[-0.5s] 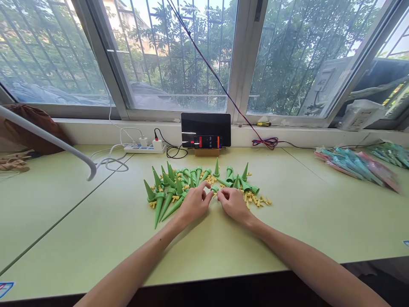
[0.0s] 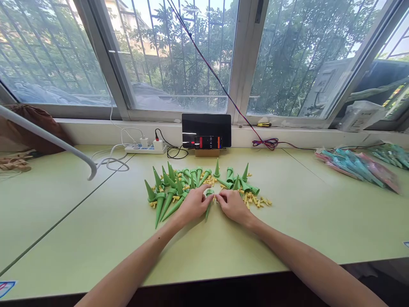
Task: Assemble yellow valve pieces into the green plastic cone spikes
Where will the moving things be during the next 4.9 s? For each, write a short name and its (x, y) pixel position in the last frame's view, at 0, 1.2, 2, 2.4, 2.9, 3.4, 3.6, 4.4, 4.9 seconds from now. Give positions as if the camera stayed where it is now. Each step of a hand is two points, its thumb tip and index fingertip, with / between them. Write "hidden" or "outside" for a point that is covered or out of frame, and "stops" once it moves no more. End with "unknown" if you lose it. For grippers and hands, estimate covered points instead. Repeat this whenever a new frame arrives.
small yellow valve piece: (215, 196) (211, 199) (209, 181) hidden hidden hidden hidden (217, 192) (218, 188)
left hand: (214, 195)/(213, 188) (210, 187)/(202, 199) (203, 185)/(208, 183) (206, 188)/(211, 188) (206, 190)/(212, 191) (207, 192)/(212, 191) (207, 192)/(212, 191) (209, 194)/(215, 189) (208, 189)/(213, 187)
right hand: (217, 195)/(220, 205) (212, 199)/(220, 207) (213, 183)/(210, 186) (212, 183)/(210, 187) (214, 188)/(211, 190) (219, 199)/(219, 201) (219, 196)/(219, 201) (219, 193)/(217, 194) (220, 191)/(218, 191)

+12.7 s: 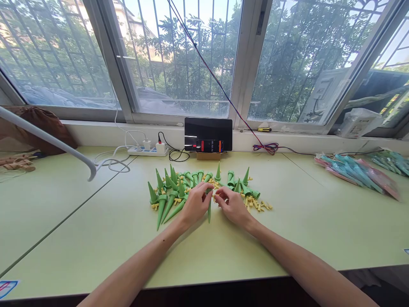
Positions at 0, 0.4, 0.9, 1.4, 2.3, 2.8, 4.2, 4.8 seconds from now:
right hand: (215, 196)/(214, 198) (214, 196)/(214, 199) (214, 196)/(216, 204) (214, 196)/(219, 207) (214, 195)/(215, 202) (214, 194)/(217, 202) (214, 195)/(216, 202) (216, 193)/(220, 206)

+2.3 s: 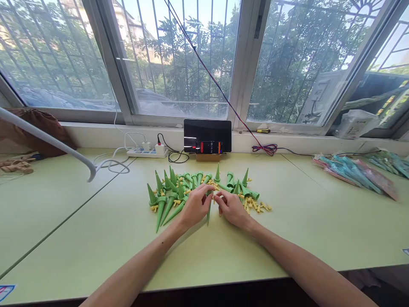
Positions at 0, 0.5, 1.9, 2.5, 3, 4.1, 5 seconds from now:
green plastic cone spike: (208, 209) (208, 209) (209, 209) (210, 209) (210, 209) (210, 208) (209, 201)
right hand: (214, 196)/(215, 204) (214, 195)/(216, 204) (214, 196)/(215, 203) (215, 194)/(220, 207) (216, 192)/(221, 210) (216, 194)/(220, 206) (217, 195)/(216, 200)

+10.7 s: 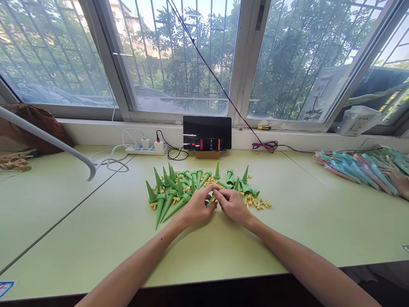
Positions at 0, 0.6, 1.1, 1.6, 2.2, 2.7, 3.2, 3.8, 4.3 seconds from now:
left hand: (216, 204)/(222, 193) (216, 204)/(223, 192) (215, 191)/(220, 187) (219, 195)/(217, 187) (219, 196)/(218, 189) (211, 190)/(218, 188) (219, 196)/(222, 194) (215, 200)/(212, 206) (217, 201)/(216, 207)
right hand: (213, 191)/(221, 207) (214, 192)/(222, 206) (219, 187)/(223, 202) (218, 189)/(223, 203) (218, 188)/(227, 202) (219, 187)/(226, 199) (219, 187)/(227, 202) (214, 194)/(218, 195) (216, 194)/(219, 197)

